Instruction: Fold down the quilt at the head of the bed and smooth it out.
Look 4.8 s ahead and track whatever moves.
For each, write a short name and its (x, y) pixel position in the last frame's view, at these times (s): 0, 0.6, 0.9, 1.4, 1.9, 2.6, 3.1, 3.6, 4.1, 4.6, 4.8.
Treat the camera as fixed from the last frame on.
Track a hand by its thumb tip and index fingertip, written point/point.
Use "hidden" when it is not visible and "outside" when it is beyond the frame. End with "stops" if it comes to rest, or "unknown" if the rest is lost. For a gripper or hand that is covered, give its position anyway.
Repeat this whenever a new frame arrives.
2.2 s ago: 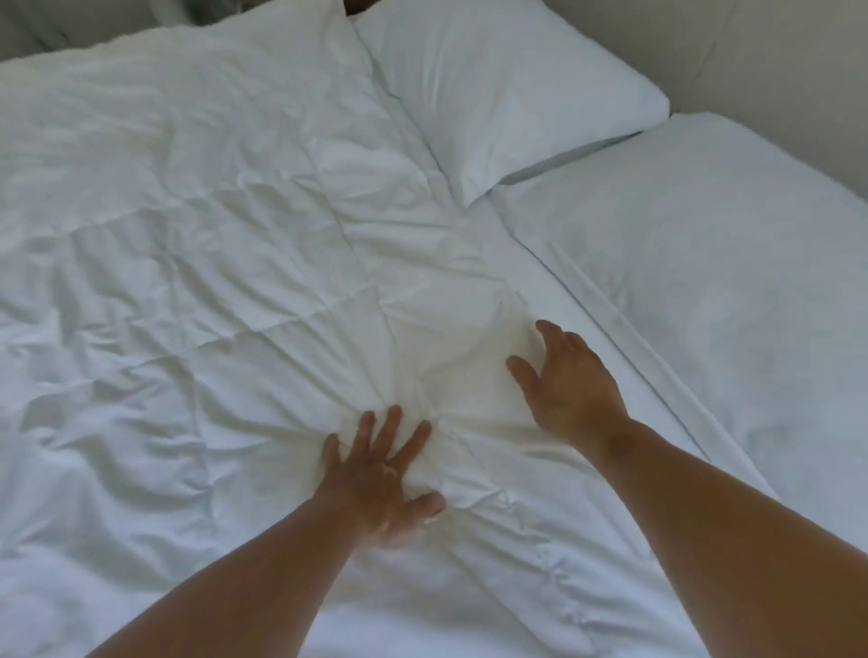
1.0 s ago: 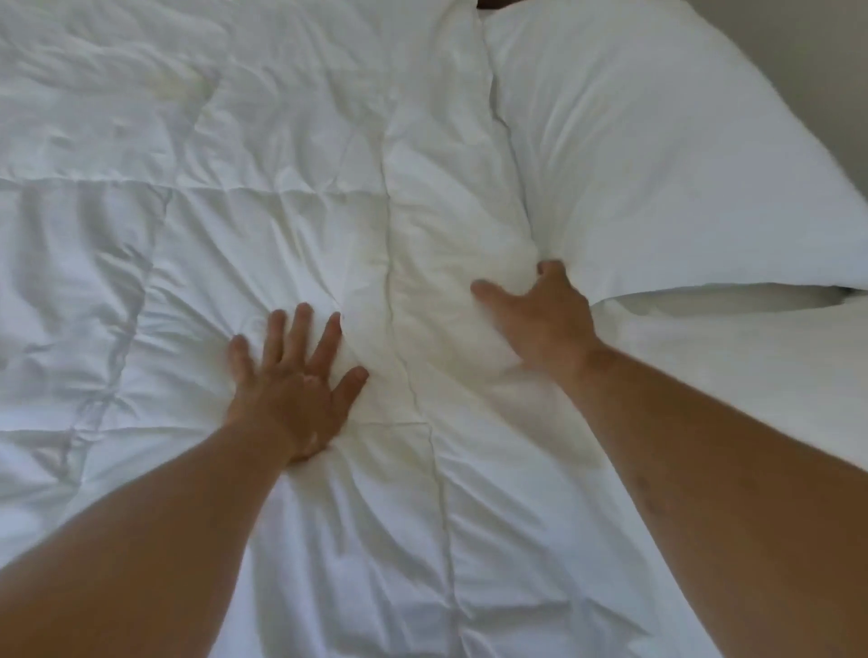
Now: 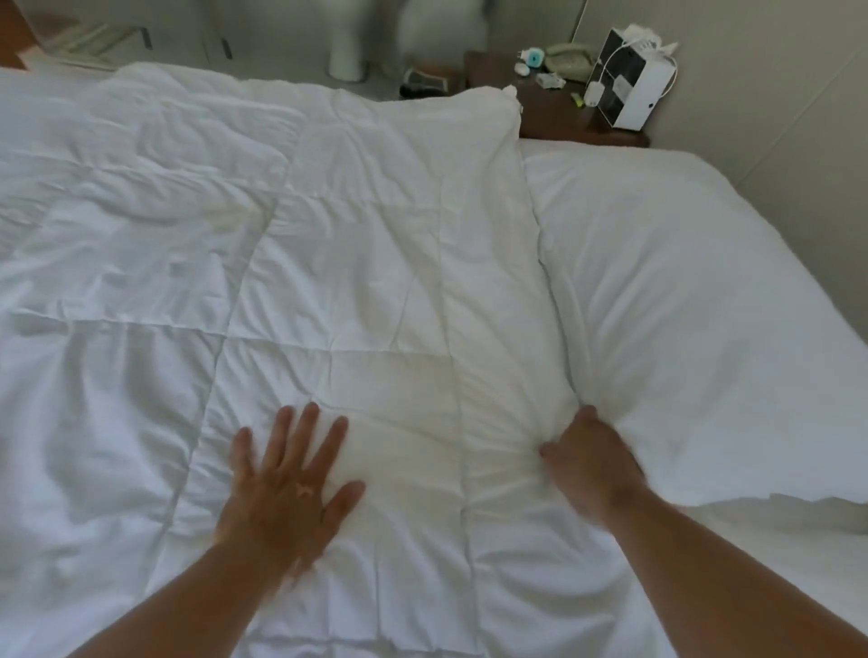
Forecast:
white quilt: (271, 393) (275, 385) (275, 455) outside outside hidden hidden hidden hidden hidden hidden
left hand: (348, 477)/(325, 431) (346, 466)/(330, 415) (351, 463)/(335, 402) outside unknown
right hand: (550, 443)/(575, 423) (422, 365)/(458, 335) (458, 625)/(482, 543) outside/(455, 639) unknown

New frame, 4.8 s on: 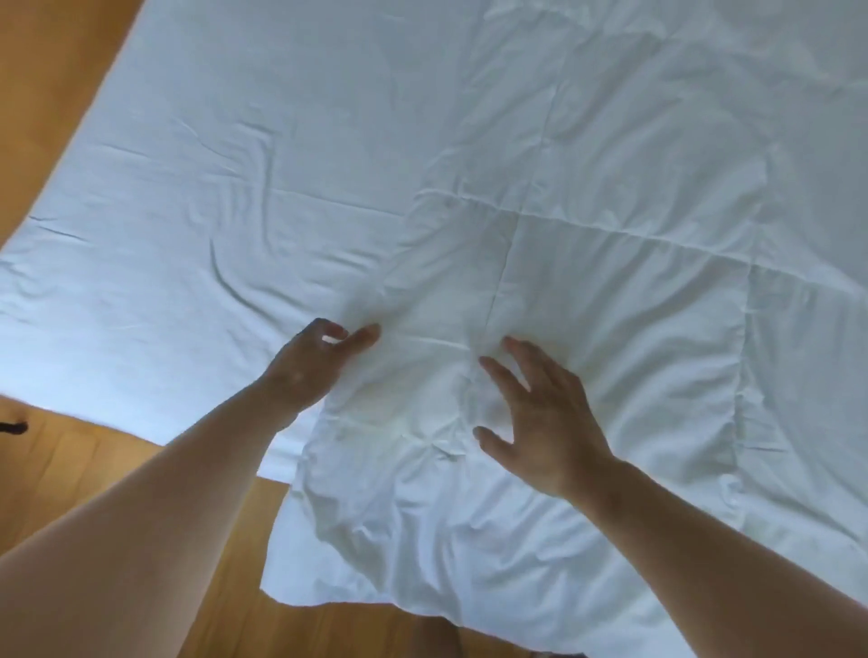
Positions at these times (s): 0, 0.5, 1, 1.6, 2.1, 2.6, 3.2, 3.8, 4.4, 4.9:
white quilt: (624, 271) (629, 259) (675, 340) (830, 375) outside outside outside outside outside outside
left hand: (385, 331)/(356, 344) (404, 233)/(368, 240) (362, 543)/(344, 505) (361, 618)/(316, 536) outside outside outside outside outside outside
right hand: (477, 429)/(486, 362) (445, 441)/(473, 377) outside/(613, 564) outside outside outside outside outside outside outside

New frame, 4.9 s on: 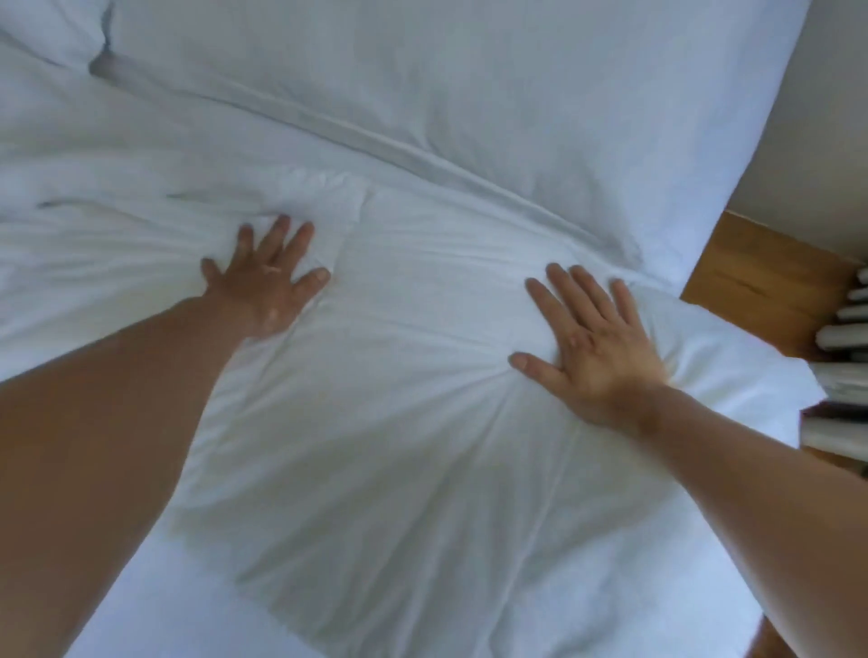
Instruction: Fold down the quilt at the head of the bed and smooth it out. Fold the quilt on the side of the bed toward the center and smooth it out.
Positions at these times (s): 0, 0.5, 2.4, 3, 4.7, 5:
white quilt: (393, 393) (361, 395) hidden hidden outside outside
left hand: (322, 270)/(305, 226) (298, 471)/(284, 409) outside unknown
right hand: (520, 358)/(538, 288) outside/(421, 551) outside outside outside outside

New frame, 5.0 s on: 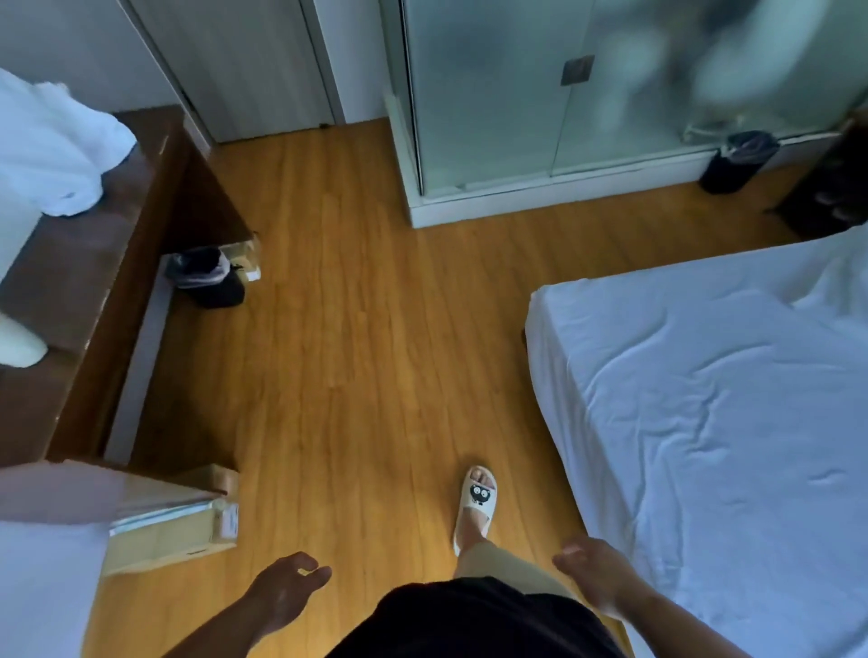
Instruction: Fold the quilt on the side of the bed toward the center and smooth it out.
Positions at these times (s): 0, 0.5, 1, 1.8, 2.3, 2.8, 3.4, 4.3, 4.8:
white quilt: (841, 282) (841, 282) (841, 282) (841, 282) (841, 282) (841, 282) (841, 282) outside outside
left hand: (329, 574)/(318, 579) (386, 306)/(376, 322) (433, 193)/(425, 199) (628, 99)/(620, 100) (748, 87)/(737, 90) outside outside outside outside
right hand: (556, 563)/(560, 556) (529, 307)/(534, 318) (537, 216)/(540, 231) (689, 152)/(685, 157) (775, 145)/(765, 154) outside/(867, 185) outside (832, 305)/(811, 314) outside

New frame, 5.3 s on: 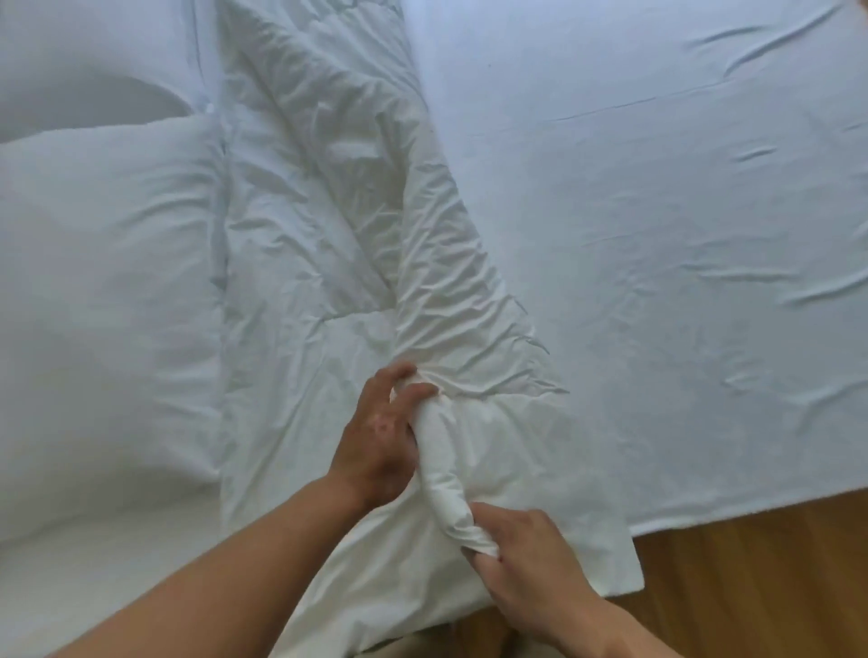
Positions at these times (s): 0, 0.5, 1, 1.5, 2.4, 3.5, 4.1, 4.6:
white quilt: (380, 298) (394, 301) (390, 344) (374, 363) (407, 321) (378, 227) (395, 259) (397, 280)
left hand: (410, 419)/(436, 392) (263, 534)/(250, 549) (231, 541)/(225, 553) (251, 570)/(223, 536) (377, 601)/(342, 581) (279, 253)/(259, 278) (275, 247)/(266, 267) (333, 459)/(322, 473)
right hand: (468, 540)/(469, 528) outside/(254, 643) outside/(240, 625) (450, 544)/(491, 501) (577, 545)/(587, 538) (405, 282)/(424, 236) (411, 252)/(427, 215) (428, 403)/(436, 355)

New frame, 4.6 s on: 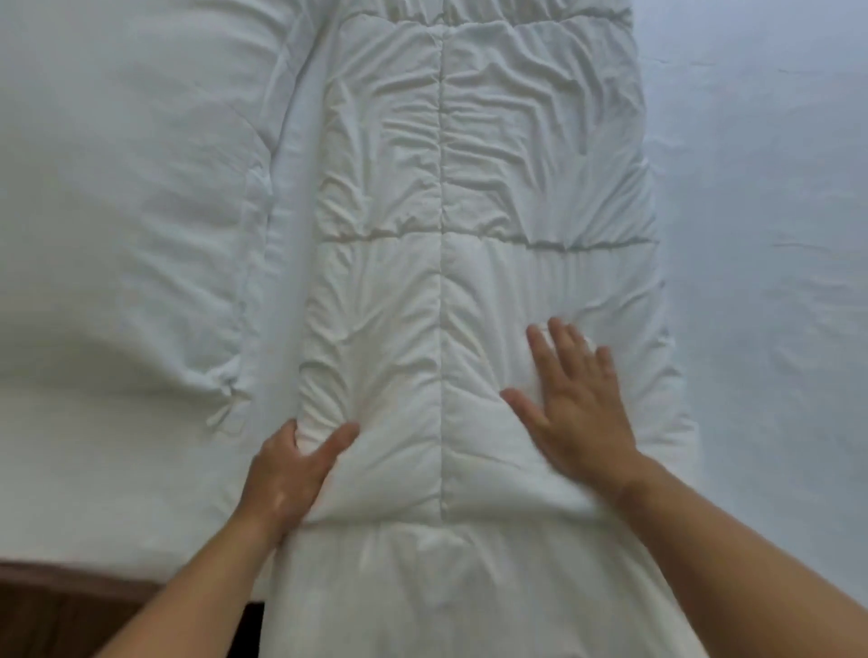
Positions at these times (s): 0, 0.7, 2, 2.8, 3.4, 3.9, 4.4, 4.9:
white quilt: (481, 231) (493, 241) (477, 38) (485, 161) (565, 286) hidden hidden hidden
left hand: (356, 423)/(330, 433) (305, 564)/(263, 543) (402, 72)/(366, 34) (379, 495)/(334, 433) outside/(261, 654) unknown
right hand: (509, 392)/(535, 330) (596, 638)/(624, 562) (524, 94)/(550, 61) (617, 538)/(640, 485) outside unknown

